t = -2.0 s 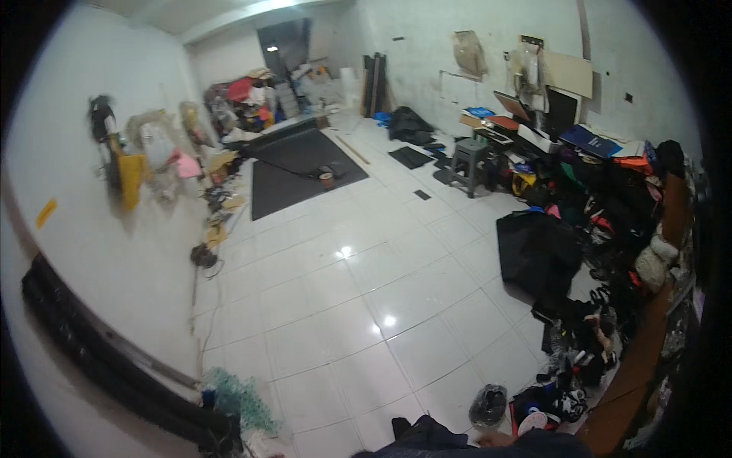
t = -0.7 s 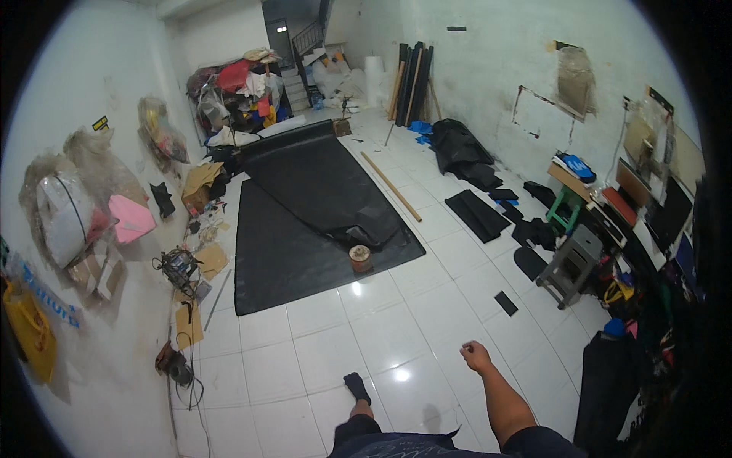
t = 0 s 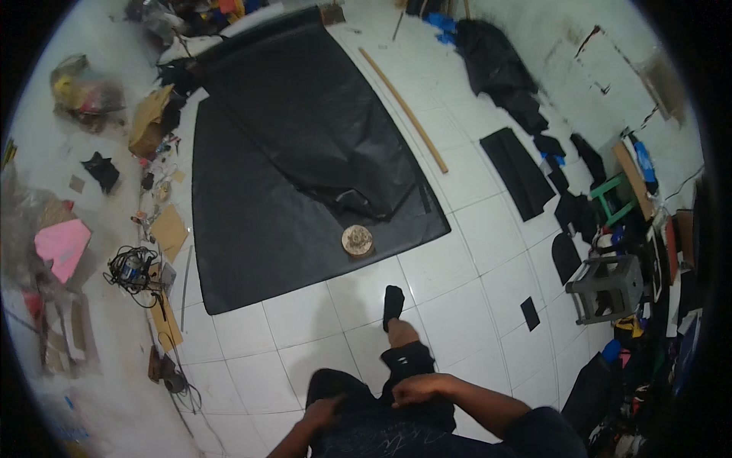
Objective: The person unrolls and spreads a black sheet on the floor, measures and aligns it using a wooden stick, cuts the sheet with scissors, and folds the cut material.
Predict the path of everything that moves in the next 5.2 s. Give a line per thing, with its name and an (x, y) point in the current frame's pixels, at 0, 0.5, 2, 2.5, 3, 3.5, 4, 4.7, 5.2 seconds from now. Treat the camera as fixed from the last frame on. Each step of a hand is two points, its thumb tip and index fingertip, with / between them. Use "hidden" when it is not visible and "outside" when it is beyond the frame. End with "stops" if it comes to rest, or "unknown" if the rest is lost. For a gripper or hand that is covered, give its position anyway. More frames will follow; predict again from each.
black sheet: (315, 132) (315, 132) (298, 170) (278, 209) (290, 197) (284, 203) (273, 210) (263, 218) (279, 205)
left hand: (340, 415)/(342, 399) (327, 325)/(328, 321) (336, 181)/(326, 176) (261, 236)/(263, 233) (279, 262)/(282, 270) (238, 258)/(241, 258) (258, 292)/(251, 289) (199, 296)/(193, 299) (205, 298)/(204, 298)
right hand: (392, 400)/(398, 396) (387, 235)/(395, 223) (345, 136)/(339, 129) (412, 195)/(408, 191) (445, 212)/(446, 209) (439, 212)/(437, 207) (462, 205)/(463, 201) (441, 210)/(447, 202) (453, 213)/(458, 204)

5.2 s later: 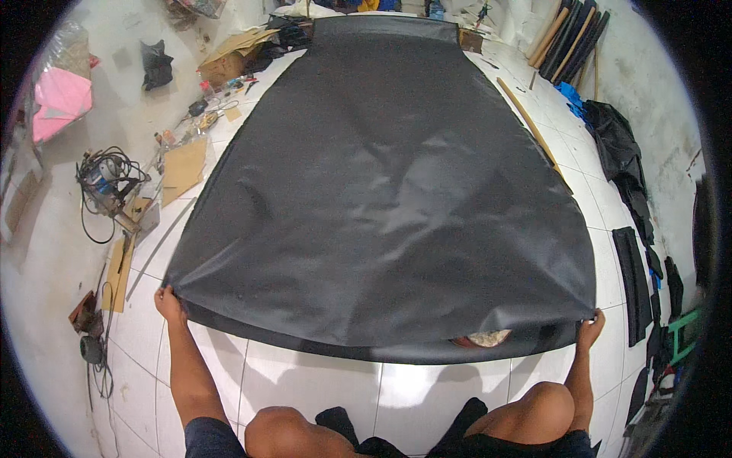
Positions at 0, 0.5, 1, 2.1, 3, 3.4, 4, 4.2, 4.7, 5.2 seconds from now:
black sheet: (383, 183) (411, 184) (406, 185) (428, 231) (466, 227) (467, 241) (460, 245) (445, 254) (417, 275) (363, 245)
round red tin can: (483, 338) (483, 338) (483, 338) (443, 405) stops
left hand: (169, 287)/(169, 286) (299, 314)/(301, 321) (296, 302)/(304, 311) (297, 311)/(299, 318) (276, 329)/(278, 333) (275, 338)/(278, 343) (271, 341)/(272, 345) (274, 347)/(273, 346) (285, 342)/(283, 347) (247, 325)/(250, 335)
right hand: (588, 318)/(599, 308) (574, 317)/(580, 300) (522, 326)/(531, 319) (436, 414)/(450, 397) (572, 328)/(572, 336) (571, 340)/(569, 349) (570, 339)/(573, 337) (572, 340)/(575, 338) (478, 364)/(484, 350) (494, 361)/(495, 345)

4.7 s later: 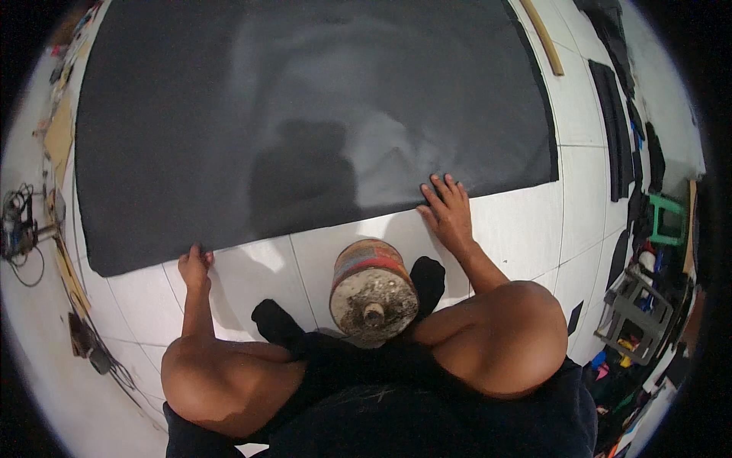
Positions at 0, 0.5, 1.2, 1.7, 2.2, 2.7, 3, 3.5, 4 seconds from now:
black sheet: (309, 103) (224, 94) (175, 116) (180, 120) (296, 84) stops
round red tin can: (373, 293) (373, 293) (373, 293) (373, 293) (373, 293) (370, 291) (369, 288) (379, 166) (372, 144)
left hand: (195, 244)/(197, 249) (160, 245)/(170, 251) (114, 262)/(100, 267) (124, 255)/(116, 263) (237, 244)/(232, 227) (235, 243)/(231, 226) (232, 246)/(228, 230) (233, 244)/(229, 229) (239, 267)/(237, 238)
right hand: (423, 209)/(426, 189) (444, 203)/(442, 181) (450, 215)/(446, 178) (463, 228)/(448, 180) (441, 212)/(433, 174) (394, 320)/(384, 300) (392, 307)/(387, 292) (391, 183)/(405, 162) (373, 163)/(378, 129)

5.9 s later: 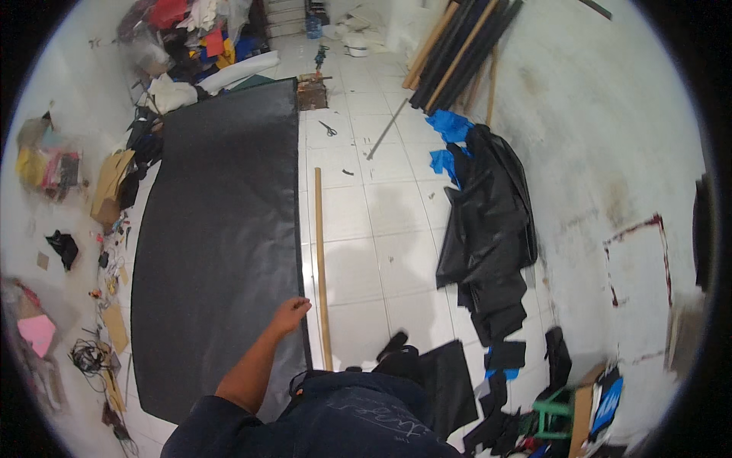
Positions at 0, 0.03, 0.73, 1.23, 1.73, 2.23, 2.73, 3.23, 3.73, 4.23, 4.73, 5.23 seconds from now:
black sheet: (223, 235) (223, 235) (223, 235) (223, 235) (223, 235) (260, 153) (250, 167) (261, 173) (266, 174) (250, 175) (248, 180) (246, 193)
left hand: (306, 309)/(305, 307) (308, 300)/(306, 298) (316, 257)/(316, 262) (285, 161)/(287, 166) (310, 187)/(314, 191) (298, 220)/(309, 226) (297, 221)/(305, 228) (295, 223)/(299, 231) (294, 200)/(290, 210) (295, 182)/(286, 190) stops
right hand: (445, 428)/(440, 432) (445, 422)/(440, 427) (425, 121)/(425, 122) (351, 113)/(354, 115) (322, 113)/(325, 113) (293, 106)/(298, 106) (284, 128)/(286, 129) (288, 118)/(289, 113) (289, 141)/(284, 136) (267, 139)/(263, 134) (253, 152)/(249, 146) (279, 153)/(271, 151)

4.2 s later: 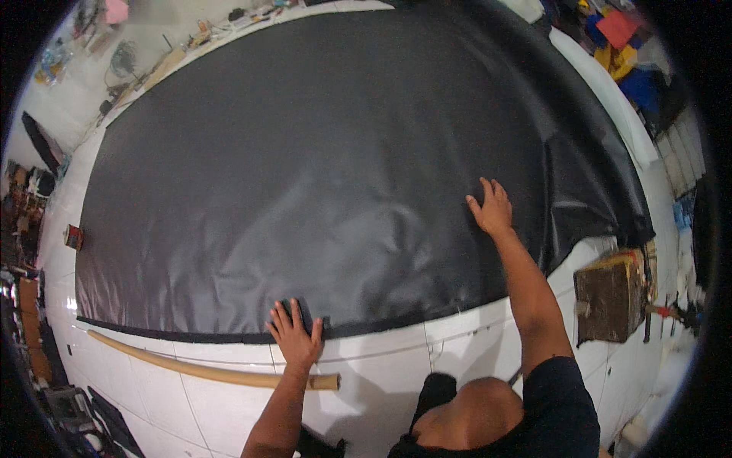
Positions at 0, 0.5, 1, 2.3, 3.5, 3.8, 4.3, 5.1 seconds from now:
black sheet: (320, 183) (323, 186) (336, 197) stops
long brown cardboard tube stick: (200, 371) (200, 371) (200, 371) (247, 288) (250, 186) (215, 330) (242, 371) (235, 379)
left hand: (318, 320)/(291, 301) (322, 314)/(293, 296) (319, 312)/(291, 293) (250, 316)/(229, 314) (270, 312)/(238, 308) (227, 332)/(221, 343) (211, 361)/(197, 376) (376, 322)/(362, 291)
right hand: (472, 196)/(486, 178) (431, 163)/(449, 148) (420, 250)/(430, 221) (359, 317)/(347, 297) (372, 274)/(378, 244) (326, 355)/(312, 331) (412, 348)/(409, 332) (481, 265)/(494, 247)

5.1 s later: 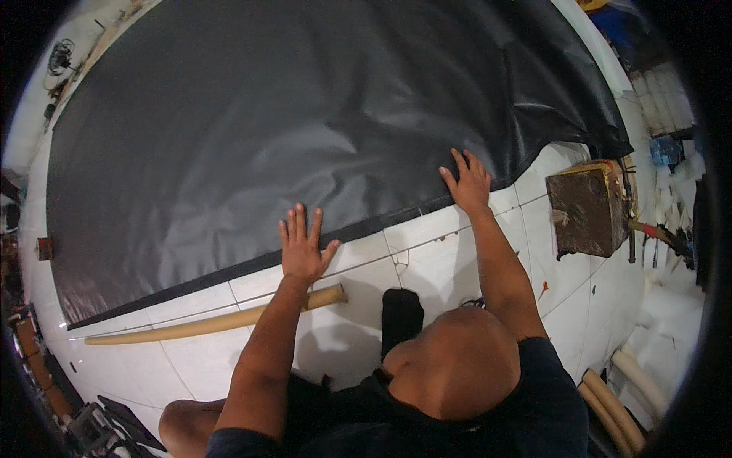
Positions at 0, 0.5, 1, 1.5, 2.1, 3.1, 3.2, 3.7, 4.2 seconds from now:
black sheet: (292, 126) (292, 126) (296, 116) (300, 136) (301, 135) (296, 133) (300, 132) (302, 124) (308, 104)
black-handled scissors: (476, 303) (512, 278) (502, 277) (416, 274) (405, 261) (393, 242) (394, 236) (386, 207) (379, 174)
left hand: (337, 241)/(318, 210) (365, 249)/(373, 228) (371, 241)/(374, 225) (374, 240)/(376, 225) (373, 239)/(375, 225) (368, 250)/(373, 227) (371, 251)/(376, 226) (366, 252)/(371, 232) (371, 255)/(376, 231)
right hand: (445, 171)/(457, 153) (424, 339)/(454, 323) (414, 329)/(437, 319) (409, 312)/(413, 314) (394, 286)/(404, 297) (382, 266)/(392, 276) (382, 256)/(391, 268) (374, 227)/(378, 242) (365, 197)/(377, 214)

